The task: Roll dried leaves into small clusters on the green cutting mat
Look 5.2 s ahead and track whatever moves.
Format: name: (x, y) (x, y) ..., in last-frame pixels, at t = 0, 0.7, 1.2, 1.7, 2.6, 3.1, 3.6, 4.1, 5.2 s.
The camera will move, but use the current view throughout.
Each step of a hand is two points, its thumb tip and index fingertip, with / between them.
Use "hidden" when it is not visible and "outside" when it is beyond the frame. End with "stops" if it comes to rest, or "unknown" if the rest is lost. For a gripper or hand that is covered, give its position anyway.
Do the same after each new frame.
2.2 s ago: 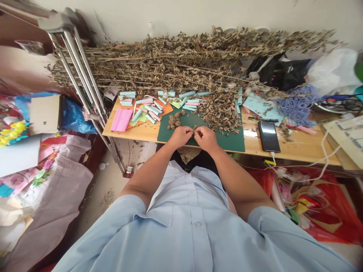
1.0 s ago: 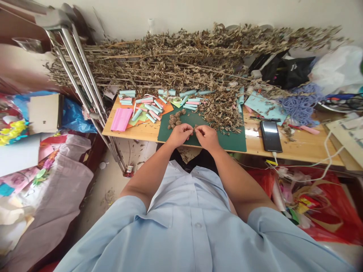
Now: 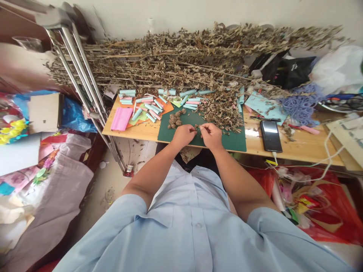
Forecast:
right hand: (201, 127)/(201, 129) (201, 127)/(200, 129) (198, 128)/(197, 130) (196, 131)/(194, 132) stops

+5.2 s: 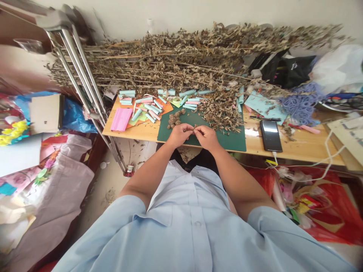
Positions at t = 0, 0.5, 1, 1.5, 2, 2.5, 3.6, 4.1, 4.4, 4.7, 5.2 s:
right hand: (195, 131)/(194, 133) (194, 132)/(193, 133) (196, 131)/(194, 133) (195, 131)/(194, 132) (196, 132)/(195, 133) (198, 131)/(197, 133) (199, 126)/(200, 128) (202, 125)/(200, 125) stops

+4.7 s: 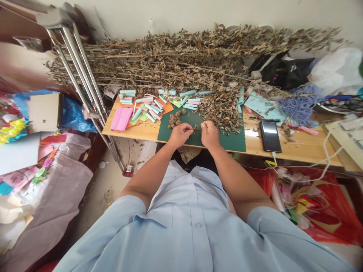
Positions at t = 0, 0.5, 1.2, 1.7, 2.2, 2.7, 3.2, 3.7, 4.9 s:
left hand: (192, 131)/(192, 132) (192, 131)/(192, 132) (192, 131)/(192, 132) (193, 133)/(192, 124) (192, 137)/(195, 120) (192, 130)/(193, 128) (193, 130)/(194, 131) stops
right hand: (202, 124)/(201, 126) (202, 124)/(202, 128) (198, 121)/(203, 131) (200, 123)/(201, 131) (192, 133)/(190, 134) (196, 128)/(194, 129) stops

